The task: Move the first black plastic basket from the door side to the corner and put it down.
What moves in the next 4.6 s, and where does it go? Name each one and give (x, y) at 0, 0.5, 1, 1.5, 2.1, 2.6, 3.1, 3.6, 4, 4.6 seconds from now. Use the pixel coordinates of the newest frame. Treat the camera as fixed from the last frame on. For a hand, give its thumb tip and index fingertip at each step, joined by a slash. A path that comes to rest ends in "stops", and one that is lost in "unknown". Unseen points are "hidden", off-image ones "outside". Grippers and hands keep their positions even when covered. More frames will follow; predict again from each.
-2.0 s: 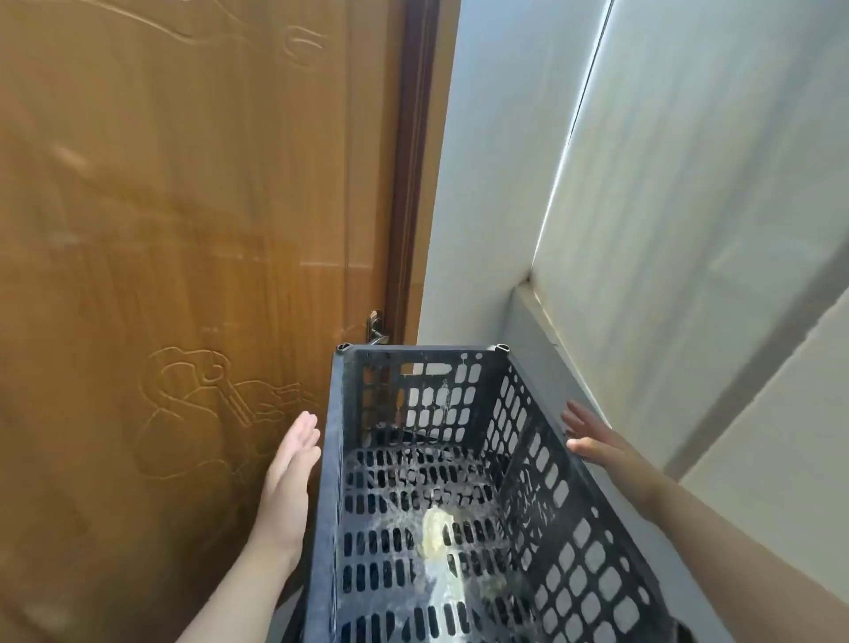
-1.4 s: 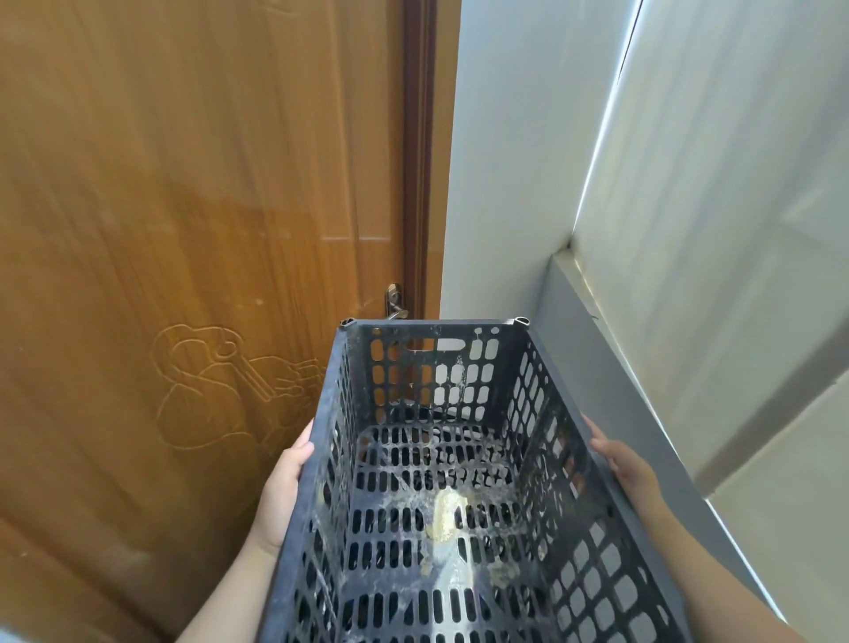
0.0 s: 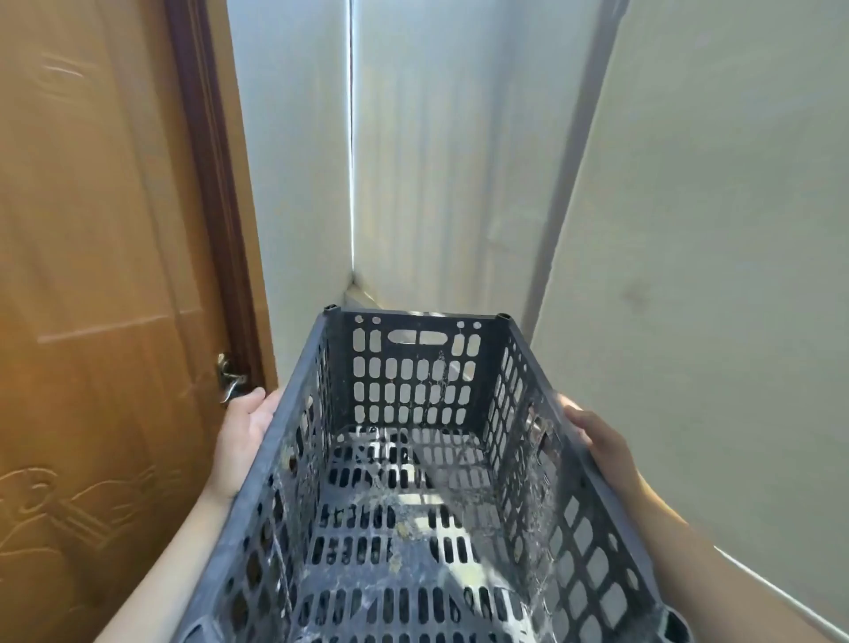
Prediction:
black plastic basket with debris: (414, 497) (652, 636) outside hidden outside outside outside outside outside hidden
left hand: (272, 388)/(322, 384) (483, 435)/(536, 449) outside outside outside outside outside outside outside outside
right hand: (567, 382)/(526, 385) outside unknown

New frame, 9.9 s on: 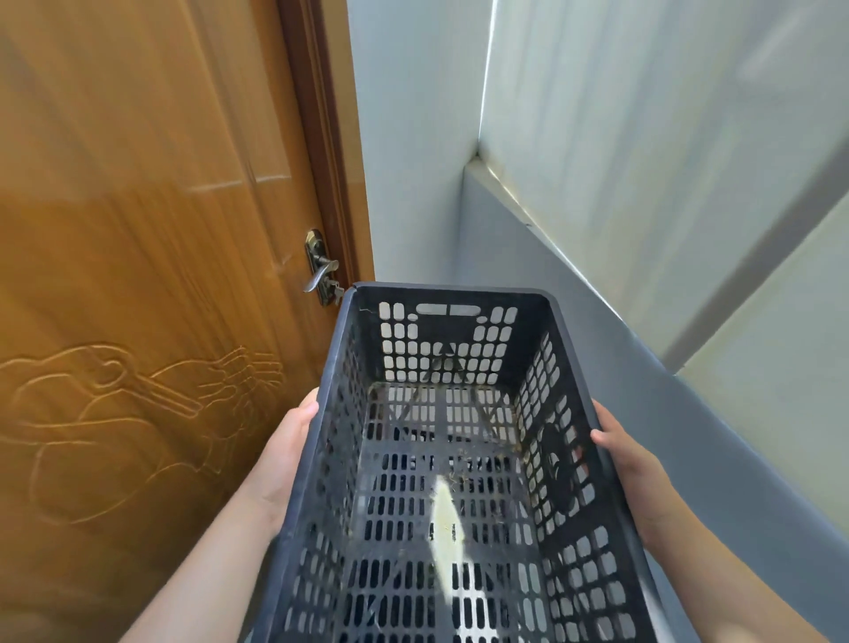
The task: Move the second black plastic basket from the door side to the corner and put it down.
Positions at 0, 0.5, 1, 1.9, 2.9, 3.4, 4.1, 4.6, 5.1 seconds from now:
black plastic basket with cracked rim: (444, 477) (457, 459) (516, 577) hidden outside outside outside outside outside
left hand: (320, 393)/(346, 386) (314, 325)/(364, 342) (410, 363)/(445, 407) unknown
right hand: (587, 435)/(566, 395) (654, 402)/(624, 367) outside/(811, 566) unknown

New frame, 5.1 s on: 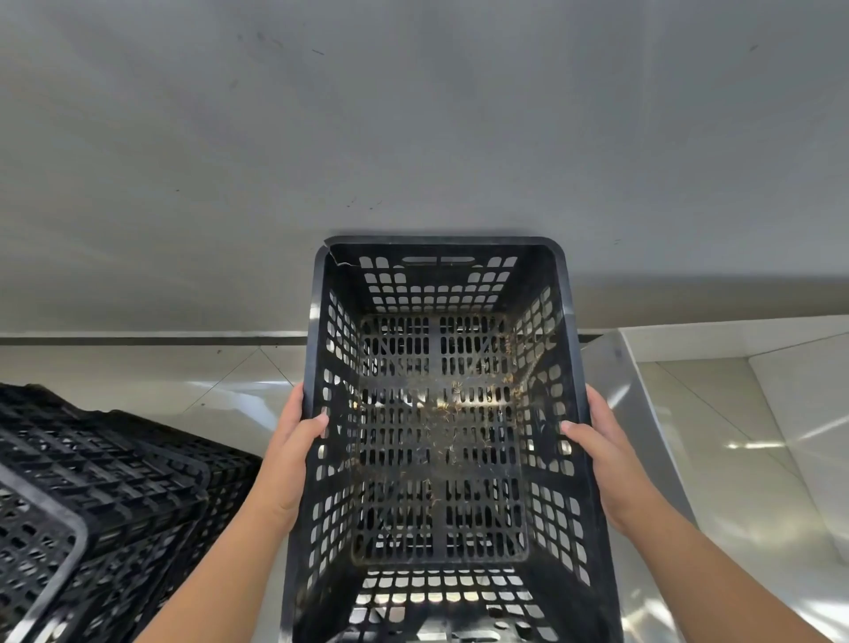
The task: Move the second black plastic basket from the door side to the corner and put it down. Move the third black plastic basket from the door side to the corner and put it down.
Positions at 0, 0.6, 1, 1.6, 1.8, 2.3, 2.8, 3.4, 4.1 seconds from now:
black plastic basket with cracked rim: (443, 431) (441, 437) (443, 452) hidden hidden hidden hidden hidden hidden
left hand: (327, 414)/(332, 383) (324, 418)/(323, 383) (325, 411)/(313, 360) (247, 354)/(243, 241) unknown
right hand: (563, 424)/(556, 387) (561, 432)/(559, 395) (571, 419)/(586, 374) (679, 332)/(678, 223) outside unknown

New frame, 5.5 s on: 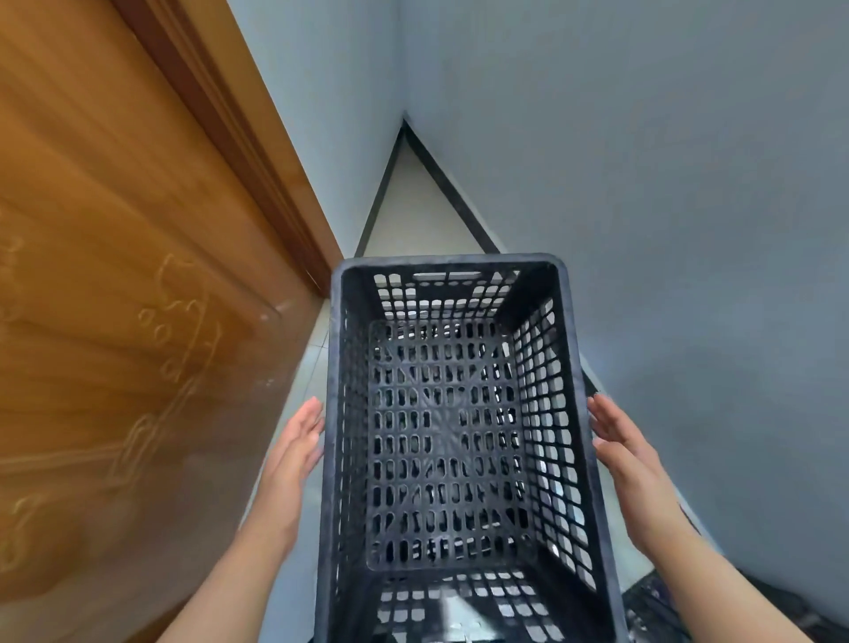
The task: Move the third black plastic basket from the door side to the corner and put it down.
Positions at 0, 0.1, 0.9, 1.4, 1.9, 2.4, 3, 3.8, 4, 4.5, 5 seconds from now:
black plastic basket with rounded rim: (454, 444) (454, 443) (453, 444) (507, 441) hidden hidden hidden hidden hidden hidden hidden
left hand: (318, 433)/(322, 397) (325, 431)/(332, 398) (314, 415)/(331, 378) (87, 346)/(228, 295) unknown
right hand: (593, 447)/(591, 397) (585, 449)/(578, 399) (597, 460)/(584, 390) outside unknown

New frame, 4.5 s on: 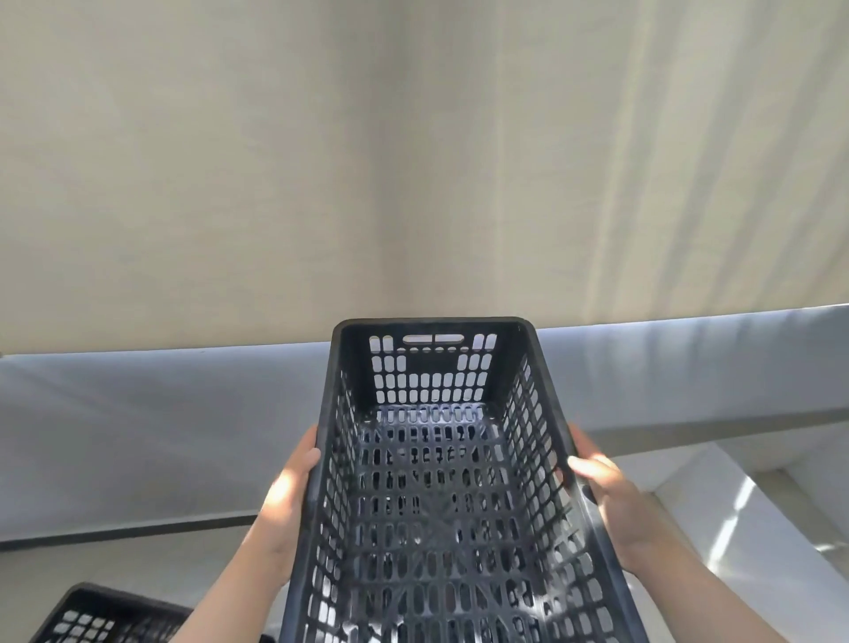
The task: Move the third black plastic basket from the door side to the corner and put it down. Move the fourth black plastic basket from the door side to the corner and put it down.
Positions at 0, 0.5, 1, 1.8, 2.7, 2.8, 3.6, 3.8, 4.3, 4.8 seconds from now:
left hand: (326, 442)/(349, 426) (347, 459)/(369, 444) (354, 460)/(369, 448) (364, 463)/(355, 438) (364, 419)/(349, 377) (350, 422)/(334, 378) outside outside outside outside
right hand: (559, 458)/(536, 434) (541, 466)/(531, 438) (528, 476)/(524, 446) (532, 471)/(523, 445) (552, 397)/(543, 357) (544, 387)/(532, 347) (21, 607)/outside outside outside outside

